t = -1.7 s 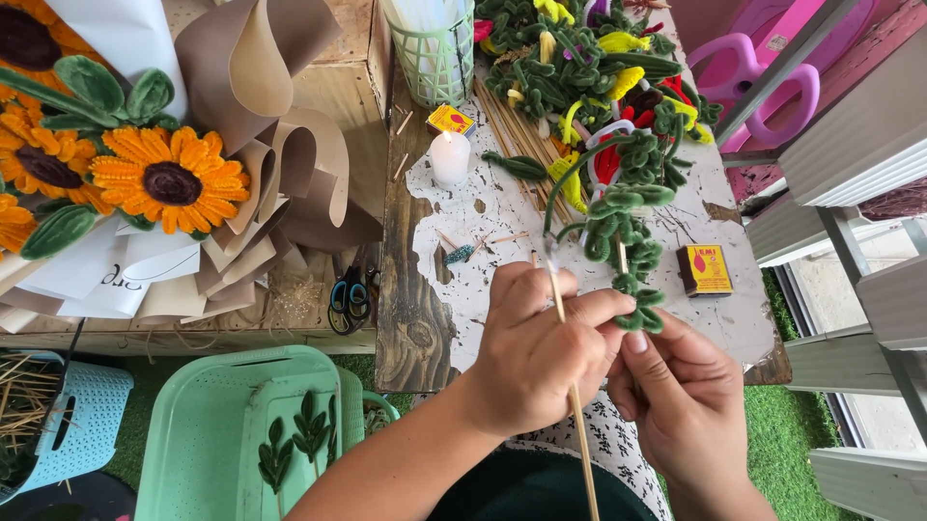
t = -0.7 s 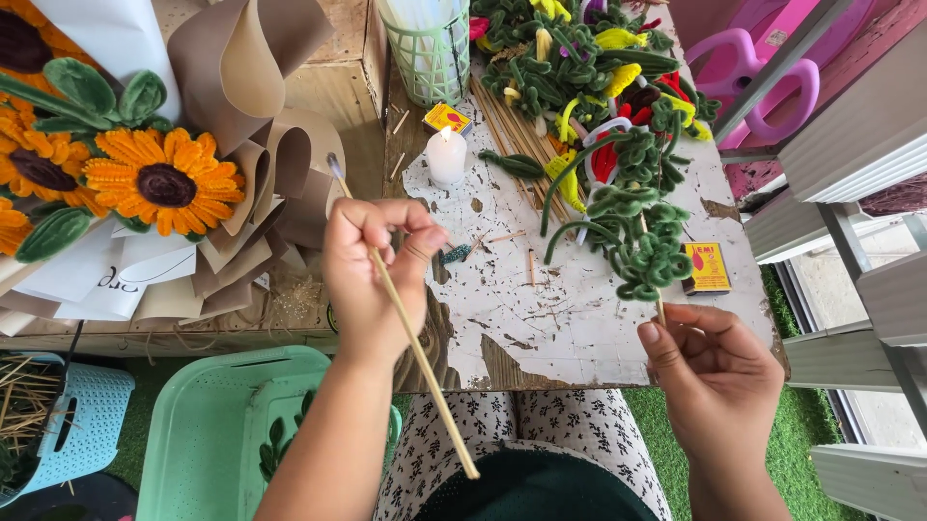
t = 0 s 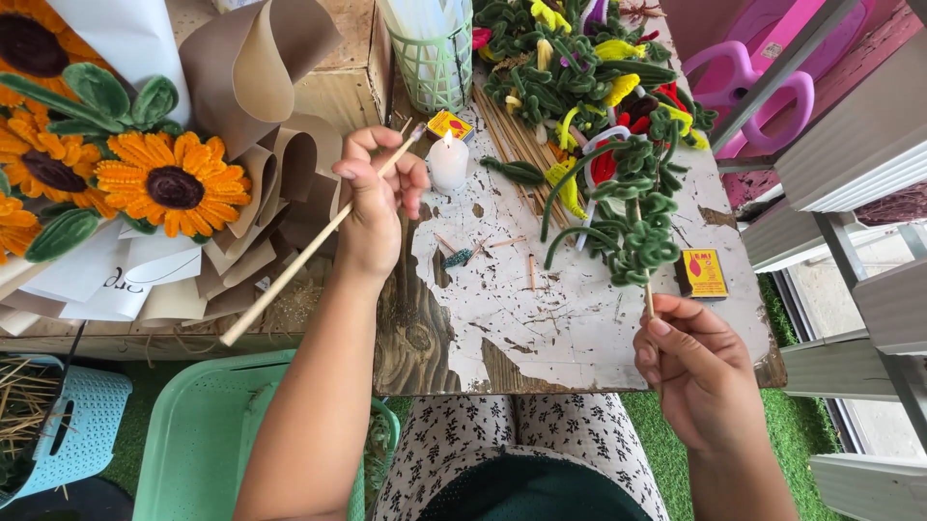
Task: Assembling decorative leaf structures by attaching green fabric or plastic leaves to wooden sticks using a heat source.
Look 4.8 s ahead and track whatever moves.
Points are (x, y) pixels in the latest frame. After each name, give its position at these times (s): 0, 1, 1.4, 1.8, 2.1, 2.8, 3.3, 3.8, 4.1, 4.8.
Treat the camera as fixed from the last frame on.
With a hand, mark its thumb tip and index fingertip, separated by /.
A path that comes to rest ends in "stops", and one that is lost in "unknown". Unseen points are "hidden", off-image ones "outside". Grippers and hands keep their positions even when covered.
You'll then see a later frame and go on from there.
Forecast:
glue-tipped wooden stick: (327, 232) (368, 225) (368, 224) (363, 268) (490, 390) (498, 364) (514, 248) (617, 185) (564, 137) (509, 218)
wooden stick with many green leaves: (642, 253) (635, 248) (636, 248) (640, 247) (630, 248) (627, 252) (845, 230) (852, 232) (801, 224) (668, 184)
small green pipe-cleaner leaf cluster: hidden hidden hidden hidden hidden hidden hidden hidden (625, 122) (621, 191)
left hand: (346, 166)/(402, 158) (431, 157)/(441, 160) (432, 158)/(442, 160) (469, 204)/(472, 200) (582, 335)/(592, 321) (608, 326)/(621, 312) (579, 174)/(594, 165) (622, 152)/(641, 139) (612, 116)/(601, 97) (602, 181)/(564, 142)
right hand: (658, 329)/(653, 307) (644, 316)/(645, 294) (644, 316)/(645, 295) (645, 324)/(650, 288) (636, 327)/(640, 287) (643, 333)/(657, 310) (800, 316)/(827, 299) (815, 313)/(836, 295) (779, 304)/(796, 288) (668, 259)/(678, 232)

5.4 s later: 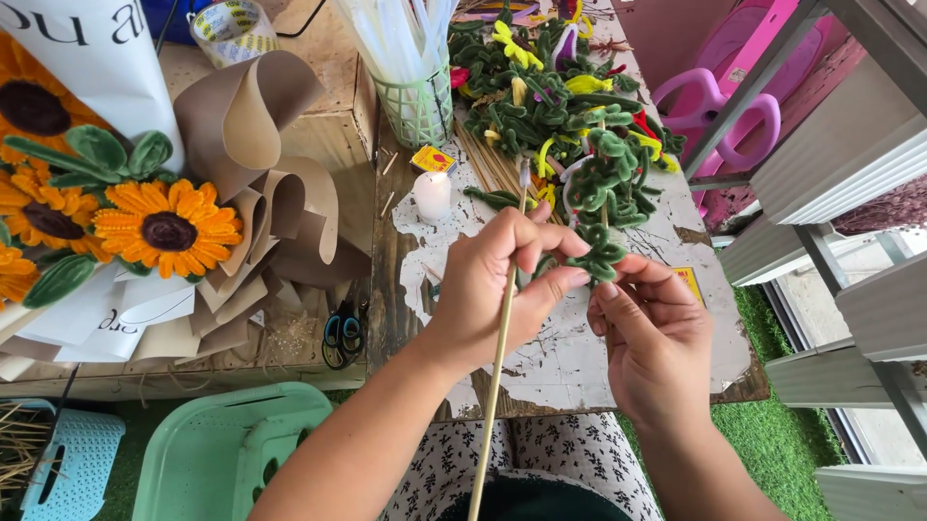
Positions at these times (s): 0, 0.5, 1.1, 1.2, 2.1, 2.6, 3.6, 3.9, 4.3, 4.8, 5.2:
glue-tipped wooden stick: (501, 342) (514, 349) (536, 352) (543, 353) (560, 369) (465, 424) (386, 453) outside outside (302, 502) (395, 345)
wooden stick with many green leaves: (605, 229) (601, 230) (606, 238) (608, 239) (597, 257) (604, 248) (549, 295) (254, 409) (267, 519) (252, 496) (252, 496)
small green pipe-cleaner leaf cluster: (597, 258) (600, 256) (603, 265) (608, 266) (599, 278) (590, 286) (474, 347) (241, 429) outside hidden hidden
left hand: (583, 271)/(529, 267) (584, 270)/(532, 273) (581, 271)/(550, 284) (584, 273)/(567, 281) (576, 286)/(562, 314) (515, 365)/(485, 399) (415, 403)/(382, 437) (248, 501)/outside outside (314, 467)/(306, 492) (416, 288)/(403, 305)
right hand: (607, 289)/(617, 263) (600, 296)/(614, 259) (606, 287)/(617, 268) (608, 288)/(620, 271) (604, 298)/(609, 294) (598, 319)/(600, 289) (496, 373)/(501, 320) (577, 308)/(575, 296) (602, 288)/(592, 290) (580, 303)/(592, 303) (654, 286)/(659, 290)

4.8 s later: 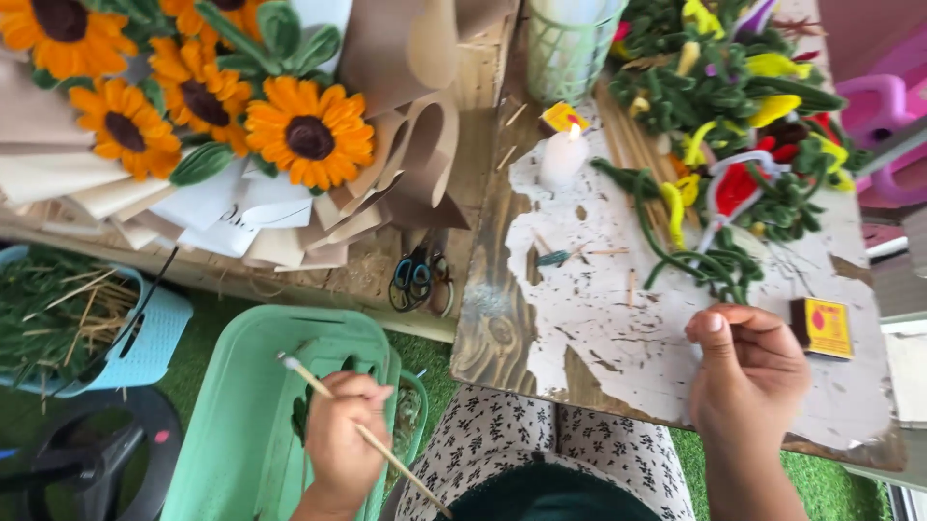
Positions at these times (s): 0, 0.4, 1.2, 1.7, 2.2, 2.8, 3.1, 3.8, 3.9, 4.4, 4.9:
glue-tipped wooden stick: (365, 433) (526, 313) (505, 224) (501, 226) (482, 214) (484, 210) (487, 210) (492, 211) (490, 212) (490, 211) (490, 223)
plain wooden skewer: hidden hidden hidden hidden (640, 41) (795, 151) (722, 339) (673, 356) (678, 357) (681, 367) (685, 369)
left hand: (380, 403)/(370, 424) (565, 258)/(537, 272) (554, 164)/(569, 165) (554, 166)/(563, 155) (537, 158)/(562, 144) (536, 161)/(560, 148) (541, 162)/(562, 149) (548, 164)/(564, 150) (546, 163)/(563, 149) (543, 162)/(561, 147) (557, 173)/(566, 155)
right hand: (708, 315)/(720, 318) (813, 318)/(815, 323) (616, 146)/(632, 150) (625, 139)/(627, 154) (642, 101)/(642, 116) (799, 178)/(757, 176) (729, 335)/(695, 321) (682, 363)/(666, 325) (684, 361)/(669, 323) (684, 367)/(674, 320) (693, 386)/(672, 323)

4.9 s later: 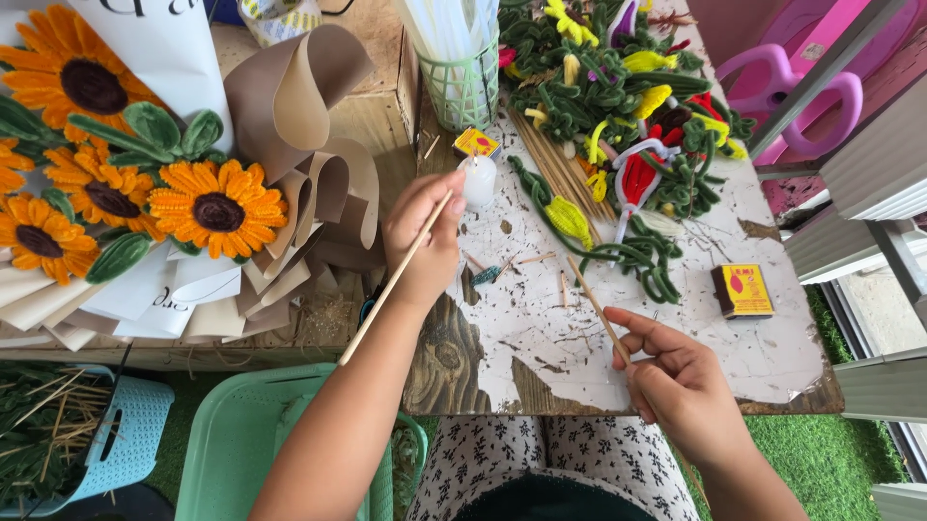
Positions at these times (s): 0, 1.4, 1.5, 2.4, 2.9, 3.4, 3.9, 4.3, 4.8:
glue-tipped wooden stick: (407, 259) (455, 342) (447, 336) (517, 299) (537, 253) (588, 256) (570, 230) (560, 259) (479, 291)
plain wooden skewer: (626, 357) (636, 375) (638, 374) (654, 363) (652, 360) (661, 362) (669, 355) (671, 292) (649, 292)
single green pipe-cleaner leaf: hidden hidden hidden hidden hidden hidden (613, 170) (613, 209) (578, 230)
left hand: (459, 201)/(463, 182) (553, 310)/(566, 300) (551, 306)/(564, 299) (535, 238)/(553, 234) (521, 211)/(549, 198) (583, 199)/(606, 194) (603, 191)/(572, 164) (602, 230)/(581, 202) (560, 220)/(510, 206)
right hand: (635, 373)/(607, 316) (629, 360)/(603, 323) (631, 359)/(606, 323) (655, 353)/(641, 310) (656, 354)/(641, 313) (665, 351)/(654, 307) (674, 355)/(663, 308) (673, 299)/(662, 266) (651, 302)/(640, 277)

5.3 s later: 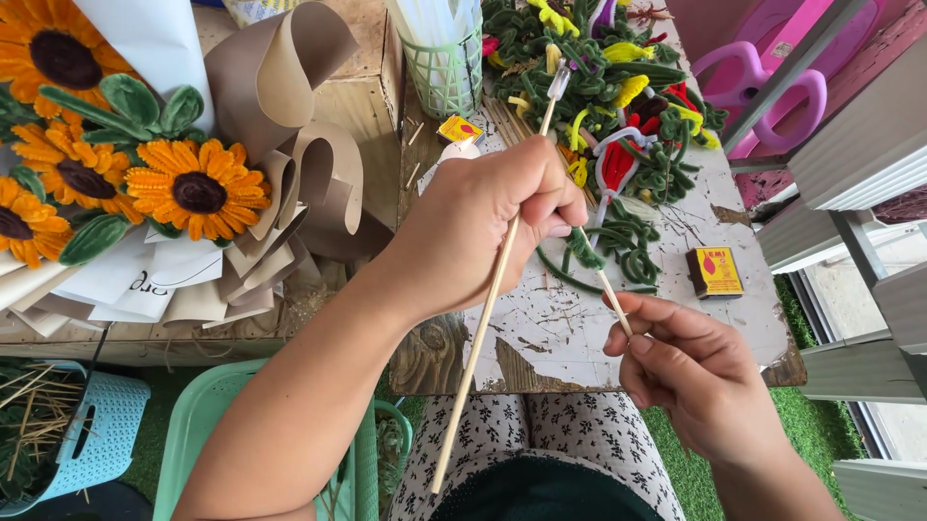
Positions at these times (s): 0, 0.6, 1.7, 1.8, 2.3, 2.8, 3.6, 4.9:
glue-tipped wooden stick: (497, 278) (550, 324) (379, 389) (475, 384) (514, 396) (485, 388) (406, 399) (348, 202)
plain wooden skewer: (632, 339) (640, 339) (688, 388) (695, 399) (693, 404) (692, 405) (697, 412) (647, 341)
single green pipe-cleaner leaf: (582, 249) (592, 284) (576, 320) (568, 335) (557, 338) (540, 366) (565, 390) (622, 274)
left hand: (535, 214)/(520, 222) (561, 271)/(568, 275) (476, 408)/(471, 310) (552, 384)/(521, 309) (543, 344)/(521, 382) (550, 390)/(493, 374) (555, 377)/(498, 351) (419, 160)/(423, 145)
right hand: (638, 342)/(613, 302) (620, 331)/(606, 297) (607, 345)/(609, 352) (601, 357)/(603, 360) (590, 364)/(598, 384) (577, 384)/(584, 380) (598, 410)/(608, 400) (642, 332)/(642, 302)

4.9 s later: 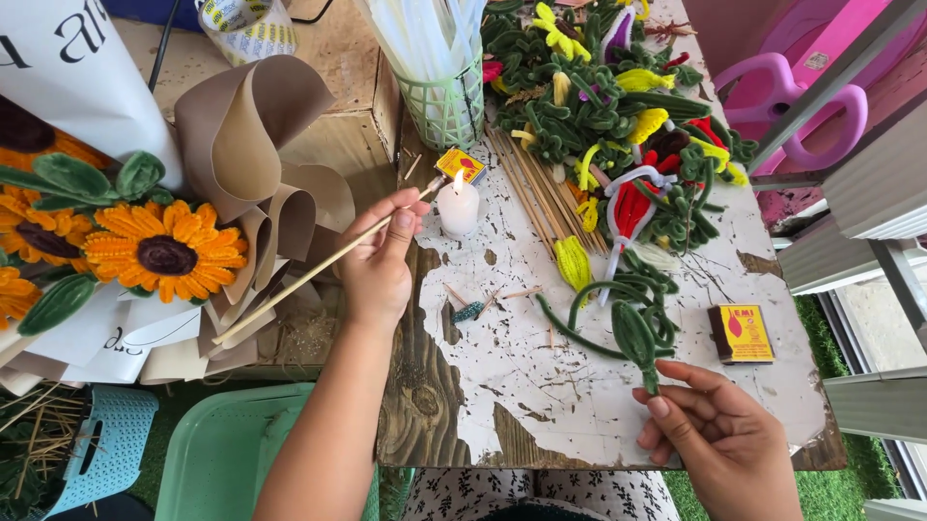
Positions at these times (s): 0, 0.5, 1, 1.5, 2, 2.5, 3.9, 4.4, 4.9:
glue-tipped wooden stick: (330, 260) (351, 253) (347, 259) (347, 259) (352, 256) (347, 260) (519, 514) (534, 504) (469, 466)
plain wooden skewer: (662, 415) (661, 419) (662, 421) (663, 421) (662, 422) (665, 422) (672, 485) (671, 478) (665, 472)
single green pipe-cleaner leaf: (634, 336) (635, 334) (634, 334) (630, 334) (628, 335) (626, 336) (613, 302) (600, 293) (597, 286)
left hand: (409, 212)/(414, 194) (426, 216)/(432, 199) (429, 216)/(433, 197) (428, 216)/(432, 197) (428, 217)/(432, 196) (428, 217)/(432, 196) (615, 455)/(626, 429) (614, 445)/(624, 429) (601, 418)/(608, 400)
right hand: (657, 406)/(656, 367) (653, 408)/(655, 384) (652, 406)/(654, 388) (651, 407)/(653, 388) (654, 410)/(651, 389) (659, 409)/(651, 388) (654, 415)/(660, 408) (651, 434)/(671, 428) (650, 428)/(679, 429)

